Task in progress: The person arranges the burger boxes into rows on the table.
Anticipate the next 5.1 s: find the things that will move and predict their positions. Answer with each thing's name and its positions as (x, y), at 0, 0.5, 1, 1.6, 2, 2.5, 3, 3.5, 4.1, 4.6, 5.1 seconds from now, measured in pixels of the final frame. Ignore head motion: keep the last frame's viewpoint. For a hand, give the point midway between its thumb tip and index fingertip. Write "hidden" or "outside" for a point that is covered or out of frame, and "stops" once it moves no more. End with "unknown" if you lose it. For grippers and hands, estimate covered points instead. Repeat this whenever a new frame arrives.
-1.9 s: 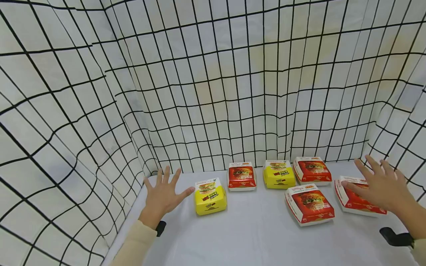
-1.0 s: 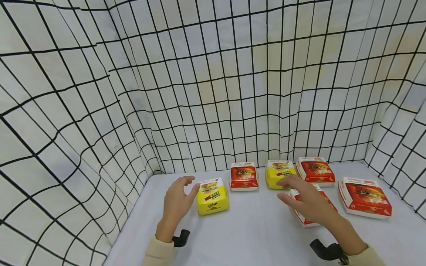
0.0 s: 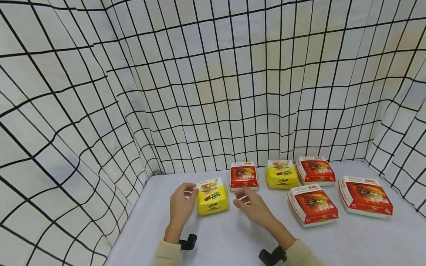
yellow and white burger box: (212, 197) (212, 197) (212, 196) (211, 200) (214, 204) (216, 205) (221, 206) stops
left hand: (189, 186) (188, 188) (190, 190) (192, 195) (195, 196) (196, 198) (202, 202) (202, 202) (200, 200) (199, 197) (199, 195)
right hand: (225, 197) (218, 195) (216, 198) (216, 205) (220, 211) (228, 200) (227, 197) (228, 199) (228, 203) (226, 205) (225, 207)

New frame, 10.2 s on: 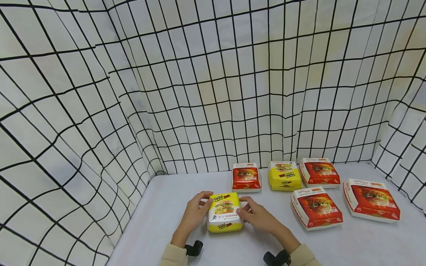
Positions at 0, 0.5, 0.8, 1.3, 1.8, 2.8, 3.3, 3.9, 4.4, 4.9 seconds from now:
left hand: (205, 196) (206, 196) (206, 196) (205, 196) (205, 196) (201, 190) (205, 179) (221, 173) (225, 176) (226, 177)
right hand: (228, 204) (228, 205) (227, 205) (227, 206) (228, 206) (239, 193) (241, 180) (240, 165) (241, 169) (239, 171)

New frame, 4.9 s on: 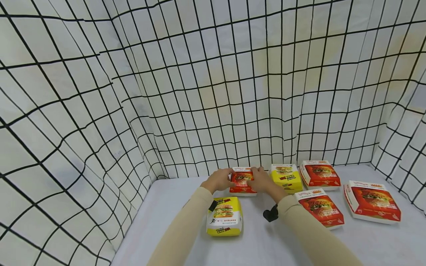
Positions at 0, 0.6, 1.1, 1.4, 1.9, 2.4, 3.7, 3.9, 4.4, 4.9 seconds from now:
small red and white burger box: (242, 181) (240, 182) (240, 182) (240, 183) (238, 182) (238, 182) (237, 181) (238, 182) (236, 182) (234, 181)
left hand: (227, 180) (223, 180) (225, 180) (224, 180) (221, 179) (216, 178) (221, 176) (223, 180) (222, 182) (217, 180)
right hand: (240, 174) (239, 174) (240, 173) (240, 174) (239, 177) (239, 179) (240, 177) (240, 177) (238, 180) (235, 185)

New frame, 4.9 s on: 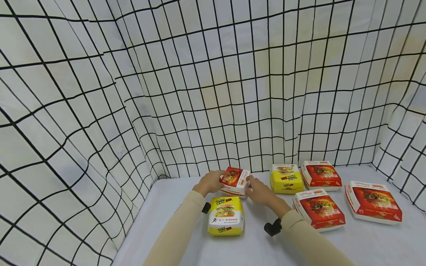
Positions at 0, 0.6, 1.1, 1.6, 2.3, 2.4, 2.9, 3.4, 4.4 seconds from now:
left hand: (219, 179) (214, 181) (218, 181) (219, 181) (217, 178) (217, 178) (216, 179) (214, 178) (210, 179)
right hand: (236, 185) (239, 176) (237, 176) (236, 179) (236, 182) (235, 182) (234, 184) (236, 181) (232, 182)

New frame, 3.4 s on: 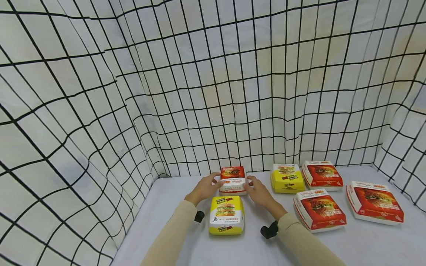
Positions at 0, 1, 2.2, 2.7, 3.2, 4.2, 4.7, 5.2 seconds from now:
large red and white burger box: (320, 210) (320, 210) (320, 210) (320, 210) (320, 210) (320, 210) (320, 210) (311, 212)
left hand: (214, 177) (210, 178) (201, 176) (214, 172) (250, 181) (289, 201) (293, 205) (288, 205)
right hand: (236, 180) (233, 181) (240, 187) (263, 192) (308, 185) (315, 189) (313, 192) (305, 193)

